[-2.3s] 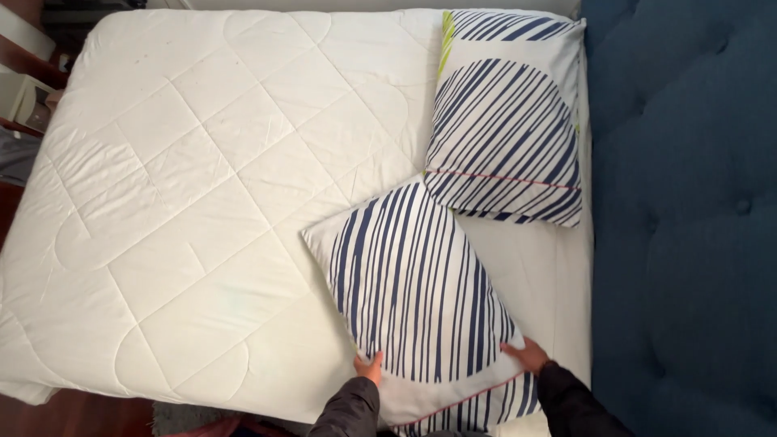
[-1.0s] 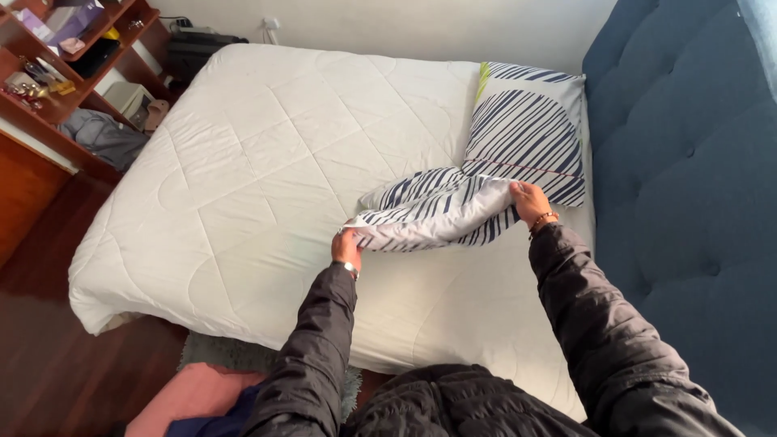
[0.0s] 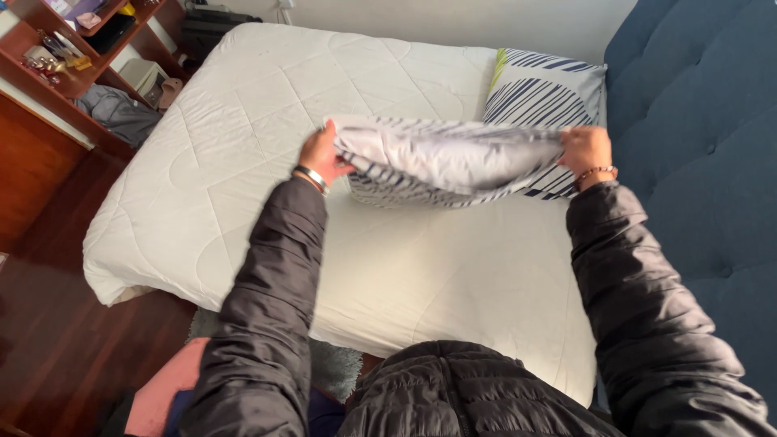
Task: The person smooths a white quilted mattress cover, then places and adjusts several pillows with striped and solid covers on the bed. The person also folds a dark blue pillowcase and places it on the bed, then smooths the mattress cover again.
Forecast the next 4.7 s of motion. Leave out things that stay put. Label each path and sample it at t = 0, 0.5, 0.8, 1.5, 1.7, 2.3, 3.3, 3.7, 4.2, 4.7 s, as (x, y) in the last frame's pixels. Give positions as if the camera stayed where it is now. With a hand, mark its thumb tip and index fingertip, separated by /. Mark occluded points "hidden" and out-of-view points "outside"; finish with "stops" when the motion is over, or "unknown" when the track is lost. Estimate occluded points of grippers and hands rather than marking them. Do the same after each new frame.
navy and white striped pillow: (447, 168) (435, 191) (439, 201) (440, 200) (443, 200) (442, 199) (454, 212) (450, 209) (456, 212) (456, 186)
left hand: (327, 118)/(332, 126) (306, 124)/(321, 142) (318, 140)/(335, 155) (340, 144)/(351, 155) (337, 144)/(348, 154) (334, 142)/(343, 152) (367, 154)/(374, 163) (350, 149)/(359, 157) (374, 179)/(363, 152) (347, 111)/(352, 121)
right hand: (564, 130)/(564, 132) (576, 111)/(570, 125) (561, 130)/(559, 122) (435, 236)/(426, 229) (431, 250)/(415, 218) (450, 217)/(446, 206) (443, 194)/(449, 164) (514, 191)/(526, 134) (564, 183)/(574, 173) (629, 155)/(641, 157)

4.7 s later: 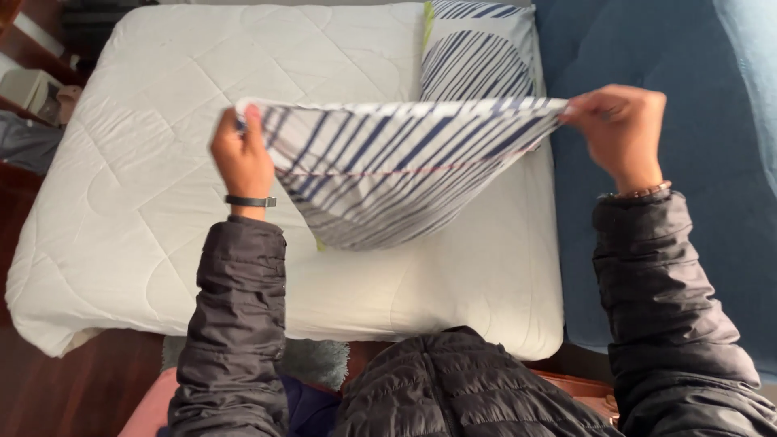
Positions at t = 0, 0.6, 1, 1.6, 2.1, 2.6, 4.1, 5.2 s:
navy and white striped pillow: (388, 172) (499, 165) (529, 196) (506, 175) (483, 192) (494, 161) (483, 198) (431, 245)
left hand: (250, 111)/(259, 120) (295, 46)/(296, 83) (423, 93)/(410, 111) (428, 100)/(430, 111) (412, 231)/(398, 234) (449, 200)/(434, 198) (420, 278)/(403, 269) (278, 374)/(268, 371)
right hand: (557, 109)/(568, 110) outside (707, 113)/(706, 114) (591, 120)/(603, 117) (529, 217)/(544, 225) (544, 208)/(550, 208) (536, 274)/(554, 274) (357, 296)/(345, 269)

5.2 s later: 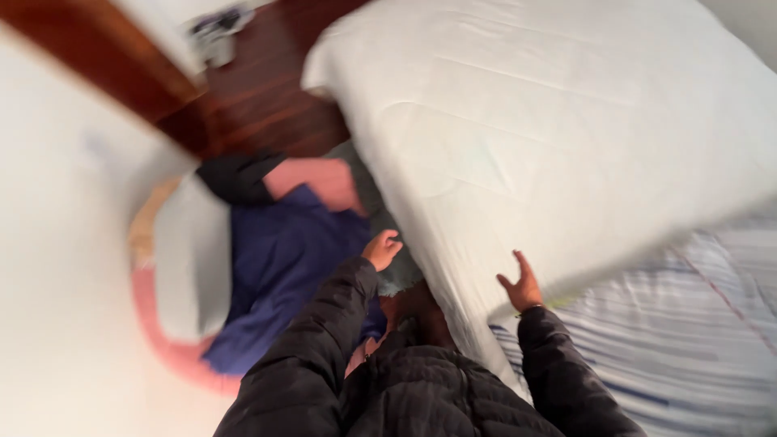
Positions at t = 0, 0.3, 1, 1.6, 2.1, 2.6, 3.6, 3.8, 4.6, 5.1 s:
gray square cushion: (194, 257) (194, 257) (185, 260) (96, 201) (316, 223) (571, 206) outside outside stops
left hand: (402, 246)/(396, 236) (357, 255)/(349, 242) (196, 307)/(170, 290) (20, 240)/(29, 215) (270, 157)/(292, 149) (512, 250)/(550, 214) (664, 278)/(683, 266) (644, 276)/(661, 263) (371, 270)/(368, 251) (257, 329)/(230, 310)
right hand: (499, 276)/(516, 251) (441, 248)/(448, 219) (246, 274)/(242, 244) (195, 213)/(159, 162) (358, 207)/(374, 197) (638, 266)/(643, 285) outside outside (448, 246)/(452, 240) (334, 305)/(345, 300)

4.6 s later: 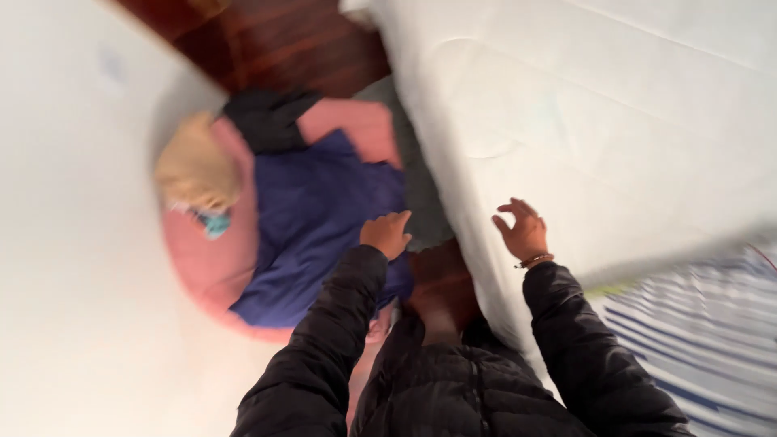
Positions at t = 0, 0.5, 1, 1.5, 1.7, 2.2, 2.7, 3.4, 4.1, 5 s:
navy blue pillow: (316, 225) (316, 225) (316, 224) (350, 195) (468, 132) (721, 147) (689, 217) (660, 195) (720, 234) (700, 270)
left hand: (409, 235)/(407, 214) (285, 280)/(258, 259) (292, 273)/(260, 259) (355, 179)/(348, 163) (449, 165)/(450, 139) (683, 114)/(631, 75) (707, 148)/(733, 130) (703, 156)/(770, 121) (730, 132)/(752, 165) (652, 214)/(642, 218)
right hand: (495, 217)/(500, 210) (361, 260)/(372, 255) (329, 286)/(346, 287) (440, 218)/(431, 230) (533, 173)/(492, 184) (756, 202)/(734, 207) outside outside/(766, 170) outside outside

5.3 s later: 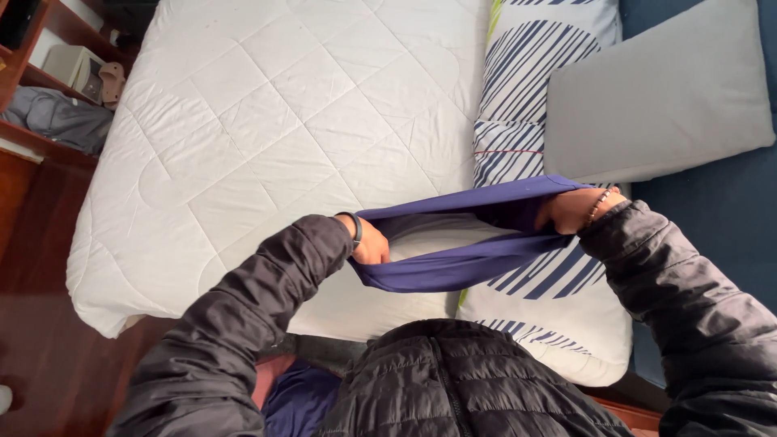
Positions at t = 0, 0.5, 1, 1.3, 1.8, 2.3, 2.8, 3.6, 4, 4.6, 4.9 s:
navy blue pillow: (464, 237) (455, 204) (446, 206) (430, 218) (430, 221) (427, 213) (425, 215) (433, 219) (426, 208) (387, 129) (396, 118)
left hand: (379, 279)/(380, 277) (367, 240)/(382, 243) (370, 193)/(364, 185) (372, 198)/(363, 190) (369, 229)/(354, 227) (364, 192)/(346, 196) (355, 188)/(347, 201) (373, 218)/(366, 206) (348, 198)/(355, 192) (331, 156)/(297, 147) (351, 194)/(323, 189)
right hand: (553, 223)/(528, 228) (583, 178)/(538, 191) (542, 218)/(503, 195) (499, 239)/(507, 244) (499, 200)/(507, 215) (503, 202)/(513, 212) (487, 193)/(486, 199) (503, 205)/(503, 204) (517, 186)/(520, 182) (485, 167)/(507, 134) (465, 177)/(482, 158)

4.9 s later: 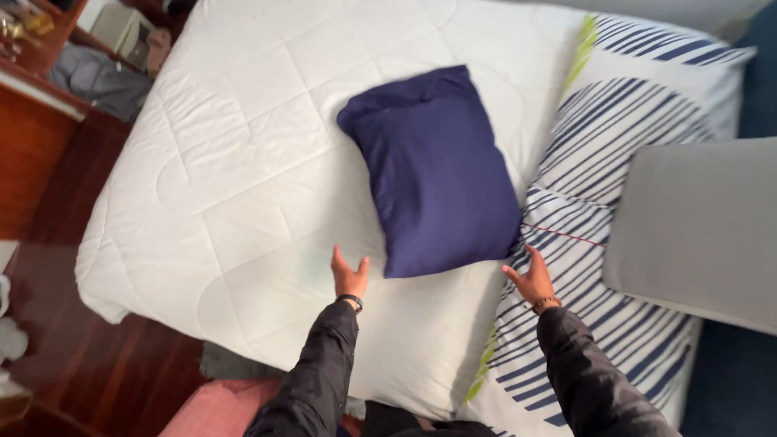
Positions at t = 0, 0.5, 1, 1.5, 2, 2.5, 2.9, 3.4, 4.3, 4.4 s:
gray square cushion: (702, 228) (702, 228) (702, 228) (702, 228) (702, 228) (754, 230) (661, 156) (457, 157) (466, 161) (466, 161)
navy blue pillow: (435, 176) (424, 164) (373, 141) (306, 191) (307, 211) (307, 211) (307, 211) (307, 211) (301, 190) (294, 192)
left hand: (366, 258)/(336, 245) (407, 237)/(376, 235) (325, 169)/(323, 160) (292, 274)/(260, 267) (489, 273)/(479, 237) (536, 321)/(545, 279) (467, 283)/(463, 247) (363, 273)/(348, 243) (303, 267)/(288, 275) (292, 264)/(285, 274)
right hand: (502, 266)/(527, 244) (470, 224)/(495, 216) (393, 145)/(403, 132) (448, 250)/(462, 227) (743, 313)/outside outside (706, 204)/(713, 207) (495, 187)/(520, 185) (329, 233)/(349, 222) (319, 230)/(336, 224)

